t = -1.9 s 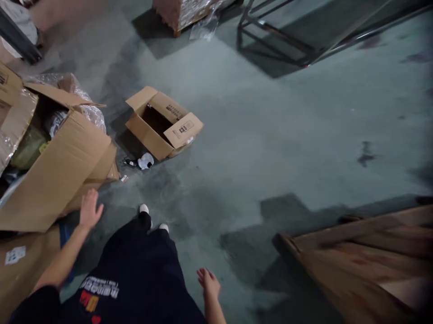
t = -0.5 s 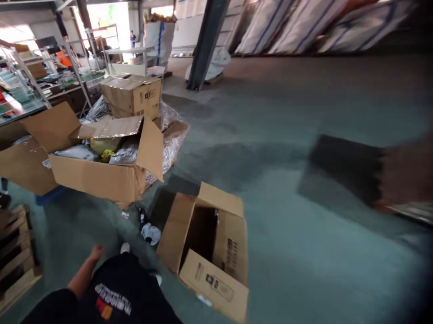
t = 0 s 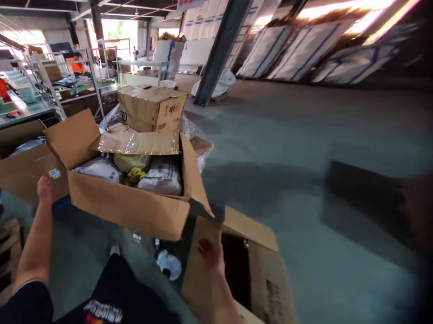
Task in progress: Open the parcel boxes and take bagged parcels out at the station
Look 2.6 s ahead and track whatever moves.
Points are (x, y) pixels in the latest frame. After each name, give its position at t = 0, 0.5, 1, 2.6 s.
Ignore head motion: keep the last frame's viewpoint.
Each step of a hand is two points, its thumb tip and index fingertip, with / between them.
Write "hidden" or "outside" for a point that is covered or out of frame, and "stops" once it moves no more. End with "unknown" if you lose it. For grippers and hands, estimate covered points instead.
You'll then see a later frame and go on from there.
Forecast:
wide cardboard box of bagged parcels: (129, 180) (125, 173) (128, 173) (128, 159)

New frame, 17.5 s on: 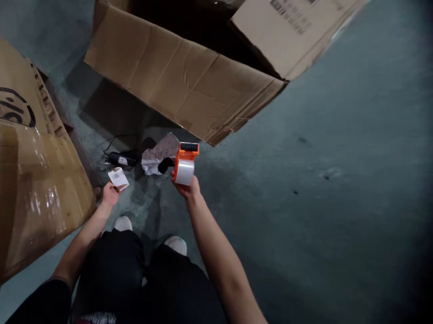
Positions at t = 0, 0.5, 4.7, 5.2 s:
orange tape dispenser: (185, 165) (190, 178) (212, 193) (243, 210)
small white paper label: hidden (151, 196) (156, 166) (157, 159)
black power adapter with cable: (120, 158) (120, 158) (155, 155) (157, 148)
right hand: (180, 169)/(177, 162) (186, 176)/(175, 172) (205, 198)/(207, 193) (258, 218)/(251, 207)

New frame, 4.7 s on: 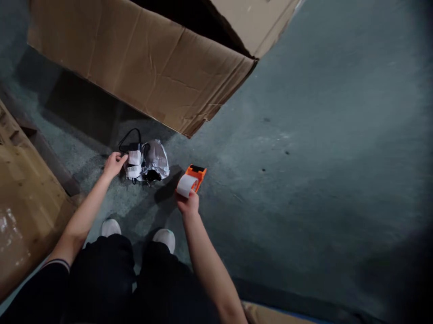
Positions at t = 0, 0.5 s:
orange tape dispenser: (191, 182) (218, 202)
left hand: (126, 157)/(122, 157) (138, 183)/(137, 180)
right hand: (185, 188)/(186, 183) (232, 208)/(226, 197)

